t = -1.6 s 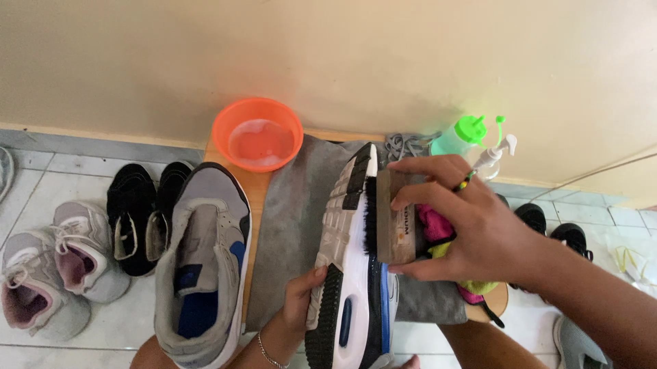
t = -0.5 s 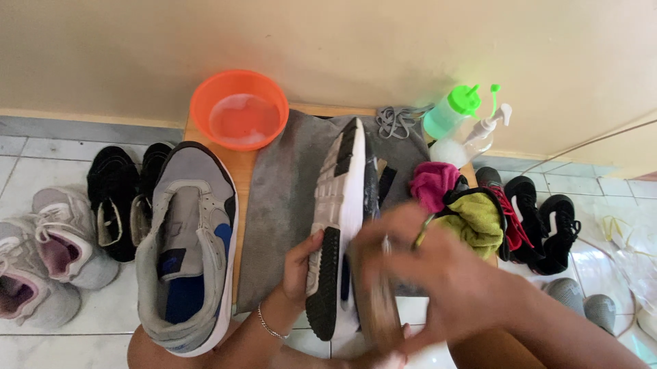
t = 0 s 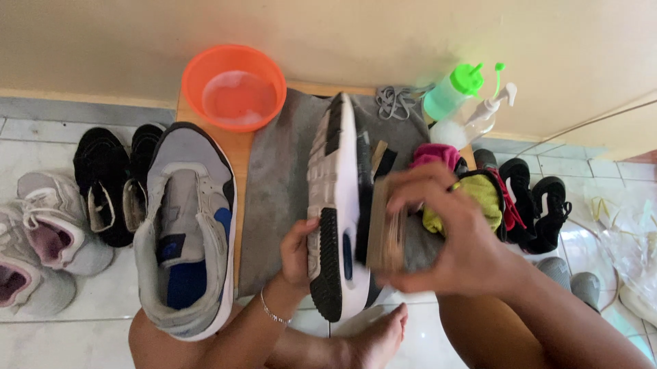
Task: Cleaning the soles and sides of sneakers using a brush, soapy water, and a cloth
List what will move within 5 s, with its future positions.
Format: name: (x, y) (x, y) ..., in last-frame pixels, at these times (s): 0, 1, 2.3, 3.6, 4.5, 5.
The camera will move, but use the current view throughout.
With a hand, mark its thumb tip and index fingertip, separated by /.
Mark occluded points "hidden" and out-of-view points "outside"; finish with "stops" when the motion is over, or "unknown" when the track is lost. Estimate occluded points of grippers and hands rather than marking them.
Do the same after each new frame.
grey and blue laced sneaker: (339, 207) (333, 200) (334, 203) (354, 230) (325, 200) (323, 196)
large wooden shoe brush: (382, 225) (367, 300) (365, 285) (442, 144) (342, 314) (349, 283)
left hand: (315, 223)/(336, 223) (311, 214)/(333, 216) (315, 224)/(337, 221) (322, 244)/(346, 232) (298, 207)/(322, 205) (297, 201)/(324, 199)
right hand: (380, 278)/(392, 213) (384, 343)/(371, 280) (380, 334)/(368, 270) (416, 183)/(457, 131) (345, 341)/(344, 308) (342, 321)/(359, 267)

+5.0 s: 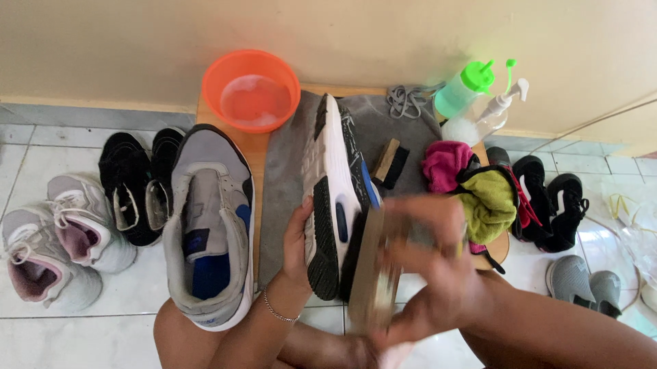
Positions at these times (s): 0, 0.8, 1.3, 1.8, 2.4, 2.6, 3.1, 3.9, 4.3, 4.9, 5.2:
grey and blue laced sneaker: (337, 195) (326, 197) (340, 200) (358, 215) (367, 232) (349, 222) (334, 215) (352, 222) (369, 245) (345, 212) (336, 207)
large wooden shoe brush: (370, 269) (364, 289) (359, 316) (392, 271) (452, 93) (438, 127) (410, 175) stops
yellow-green cloth with black trim: (487, 204) (487, 204) (487, 204) (487, 204) (487, 204) (487, 204) (487, 204) (543, 154) (438, 161) (353, 255) (359, 303)
left hand: (312, 200)/(337, 197) (297, 200)/(323, 195) (311, 205)/(333, 203) (337, 230)/(357, 213) (329, 244)/(351, 227) (313, 234)/(337, 238) (300, 226)/(322, 222) (319, 237)/(343, 243) (339, 254)/(361, 242) (313, 229)/(333, 232) (302, 232)/(320, 220)
right hand: (360, 312)/(375, 259) (361, 341)/(378, 280) (377, 348)/(359, 312) (394, 314)/(403, 251) (441, 104)/(469, 80) (418, 142)/(442, 113) (413, 193)/(430, 146) (578, 126)/(585, 112) (439, 154)/(433, 127) (359, 278)/(361, 266) (359, 337)/(359, 326)

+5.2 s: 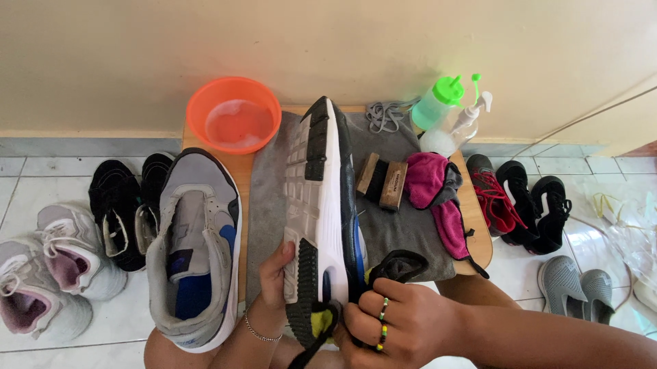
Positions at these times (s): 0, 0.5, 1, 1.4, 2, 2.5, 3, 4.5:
grey and blue laced sneaker: (323, 220) (364, 251) (325, 222) (323, 219) (310, 212) (300, 211) (316, 217) (336, 228)
yellow-green cloth with black trim: (344, 313) (438, 167) (361, 253) (376, 295) (365, 260) (362, 273) (415, 253) (468, 189)
left hand: (291, 247)/(309, 234) (324, 273)/(346, 248) (304, 240)/(322, 235) (297, 238)/(315, 230) (296, 246)/(307, 220) (289, 253)/(296, 222) (281, 243)/(301, 237) (302, 254)/(315, 246)
right hand: (343, 346)/(344, 336) (445, 161)/(448, 140) (345, 299)/(340, 283) (354, 367)/(362, 363) (367, 284)/(345, 248) (367, 298)/(338, 260) (412, 253)/(405, 251) (387, 244)/(385, 178)

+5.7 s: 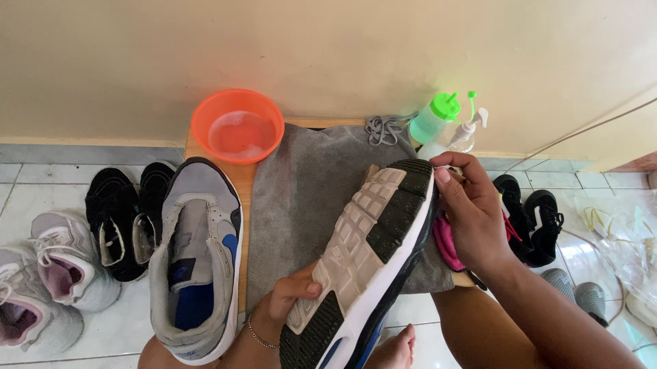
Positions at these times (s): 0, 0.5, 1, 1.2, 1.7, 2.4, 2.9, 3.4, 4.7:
grey and blue laced sneaker: (364, 269) (369, 238) (373, 212) (385, 216) (411, 191) (402, 196) (380, 201) (318, 180) (352, 193)
large wooden shoe brush: hidden hidden hidden hidden hidden hidden hidden (391, 196) (454, 155)
left hand: (315, 290)/(345, 265) (357, 293)/(326, 218) (367, 297)/(344, 233) (344, 278)/(322, 228) (320, 256)/(286, 204) (327, 276)/(322, 232) (319, 272)/(302, 209) (292, 258)/(261, 227) (324, 260)/(295, 235)
right hand: (441, 174)/(433, 164) (432, 201)/(404, 161) (373, 262)/(440, 148) (383, 242)/(452, 141) (453, 190)/(453, 148) (449, 198)/(439, 160) (435, 186)/(429, 159) (387, 225)/(392, 179) (476, 167)/(470, 142)

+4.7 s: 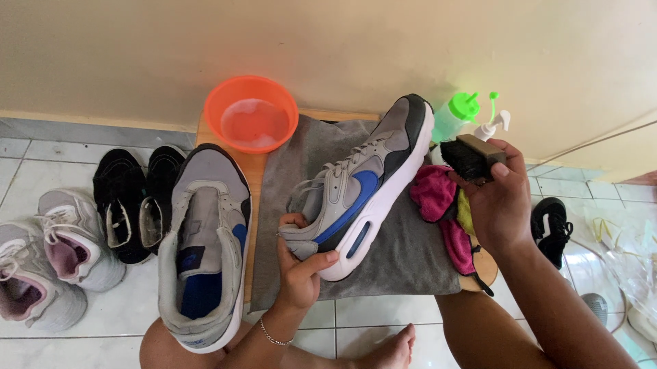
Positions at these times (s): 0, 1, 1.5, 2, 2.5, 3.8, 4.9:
grey and blue laced sneaker: (364, 190) (345, 170) (355, 185) (368, 202) (370, 205) (370, 206) (363, 205)
large wooden shoe brush: (472, 157) (451, 155) (454, 161) (425, 192) (431, 184) (452, 129) (410, 184)
left hand: (332, 256)/(303, 229) (308, 263)/(277, 229) (316, 249)/(294, 221) (325, 263)/(308, 233) (327, 263)/(310, 231) (330, 252)/(316, 225) (328, 249)/(313, 223)
right hand: (495, 171)/(490, 145) (462, 169)/(479, 148) (439, 197)/(481, 160) (420, 213)/(449, 170) (411, 223)/(437, 182) (438, 160)/(460, 125) (401, 215)/(423, 160)

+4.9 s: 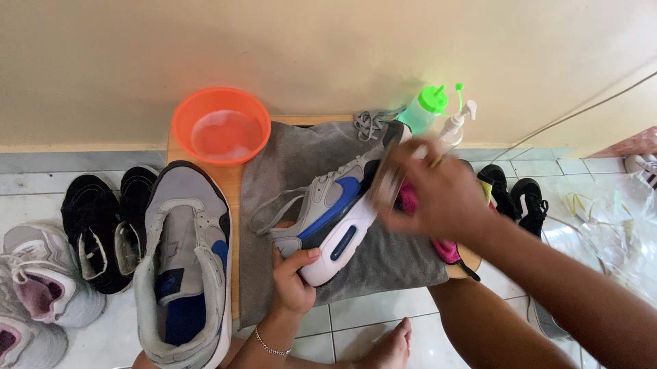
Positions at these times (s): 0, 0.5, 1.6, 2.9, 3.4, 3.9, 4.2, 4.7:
large wooden shoe brush: (386, 179) (369, 221) (381, 207) (333, 313) (337, 285) (357, 247) (361, 258) (359, 253)
left hand: (313, 253)/(296, 229) (316, 254)/(298, 229) (316, 253)/(298, 228) (310, 239)/(305, 229) (312, 245)/(305, 226) (308, 244)/(302, 227) stops
right hand: (380, 211)/(395, 155) (367, 252)/(374, 194) (382, 237)/(387, 182) (327, 327)/(313, 300) (340, 313)/(332, 267) (360, 287)/(358, 226) (365, 300)/(363, 237) (365, 290)/(352, 228)

